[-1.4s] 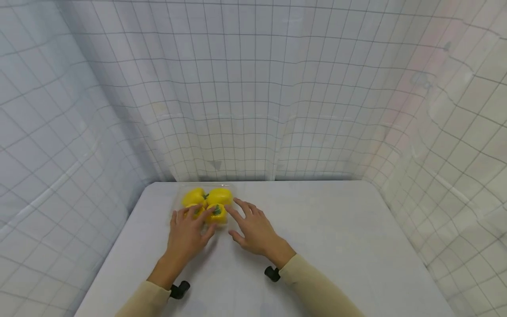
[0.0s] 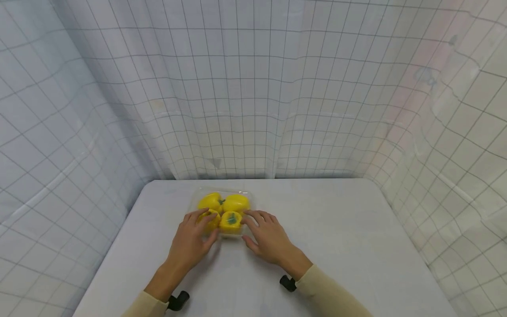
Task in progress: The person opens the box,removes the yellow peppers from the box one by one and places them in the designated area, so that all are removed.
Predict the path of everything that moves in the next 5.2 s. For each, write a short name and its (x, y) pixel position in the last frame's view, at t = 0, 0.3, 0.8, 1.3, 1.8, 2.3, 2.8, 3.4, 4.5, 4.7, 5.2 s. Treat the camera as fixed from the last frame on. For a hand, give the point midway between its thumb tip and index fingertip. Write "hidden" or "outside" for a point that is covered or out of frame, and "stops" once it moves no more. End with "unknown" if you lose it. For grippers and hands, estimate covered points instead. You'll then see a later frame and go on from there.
clear plastic clamshell box: (223, 214) (226, 215) (233, 217) (240, 218) (251, 220) (261, 223) (265, 224) (269, 227) stops
yellow bell pepper: (231, 222) (236, 223) (242, 226) (251, 228) (263, 229) (273, 232) (278, 234) (283, 237) (290, 237) stops
yellow bell pepper: (236, 204) (240, 205) (246, 207) (254, 208) (265, 210) (274, 212) (279, 214) (281, 216) (286, 218) stops
left hand: (210, 223) (203, 220) (206, 223) (213, 225) (223, 229) (231, 231) (235, 233) (231, 233) (231, 240) stops
right hand: (234, 230) (239, 231) (246, 233) (254, 235) (266, 237) unknown

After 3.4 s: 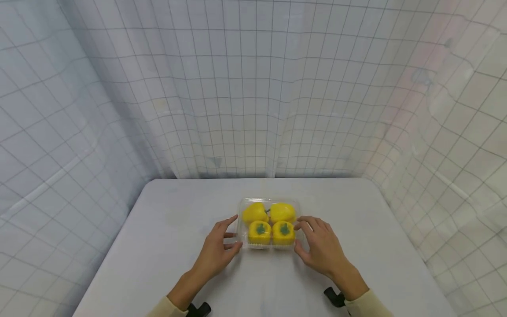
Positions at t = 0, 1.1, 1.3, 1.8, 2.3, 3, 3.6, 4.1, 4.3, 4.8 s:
left hand: (232, 231) (231, 237) (232, 237) (231, 238) (234, 238) (236, 242) stops
right hand: (288, 235) (240, 241) (236, 245) (235, 250) (238, 249) (239, 246) (240, 245) (240, 246) (242, 246) (251, 241)

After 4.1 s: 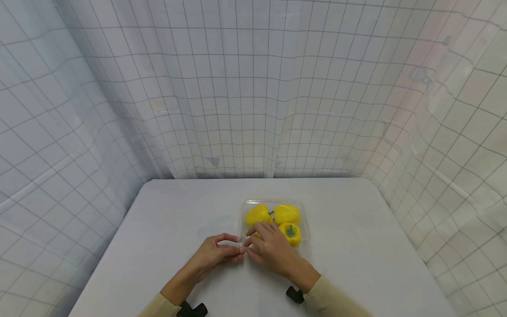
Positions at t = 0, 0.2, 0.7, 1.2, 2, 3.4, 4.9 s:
right hand: (238, 247) (240, 247) (249, 242) (263, 239) (282, 232) (292, 229) (294, 206)

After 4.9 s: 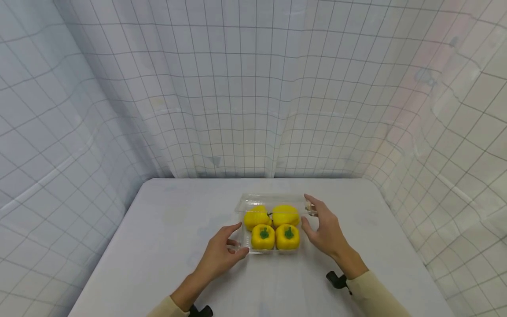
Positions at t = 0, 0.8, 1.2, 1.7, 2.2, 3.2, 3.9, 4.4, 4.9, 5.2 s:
right hand: (295, 207) (294, 193) (290, 191) (286, 195) (286, 198) (283, 204) (277, 229) (275, 233) stops

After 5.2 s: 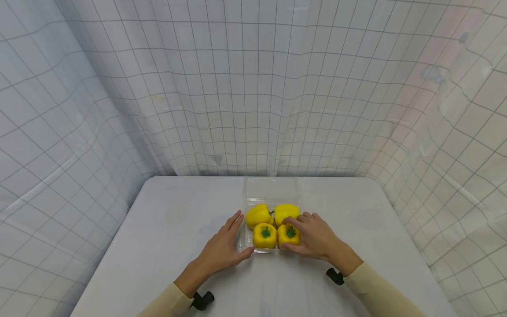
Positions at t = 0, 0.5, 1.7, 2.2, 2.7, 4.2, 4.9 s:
yellow bell pepper: (289, 236) (289, 236) (292, 232) (295, 226) (300, 220) (320, 206) (320, 210)
right hand: (275, 235) (275, 236) (278, 230) (281, 225) (286, 218) (308, 203) (308, 206)

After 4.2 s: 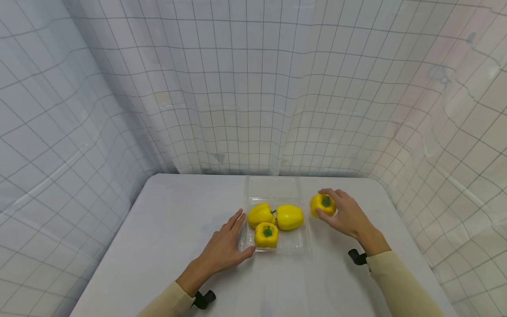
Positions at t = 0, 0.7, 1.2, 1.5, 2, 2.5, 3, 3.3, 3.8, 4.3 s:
right hand: (310, 203) (310, 206) (308, 207) (307, 207) (307, 207) (307, 205) (300, 204) (293, 207) (283, 213) (275, 216)

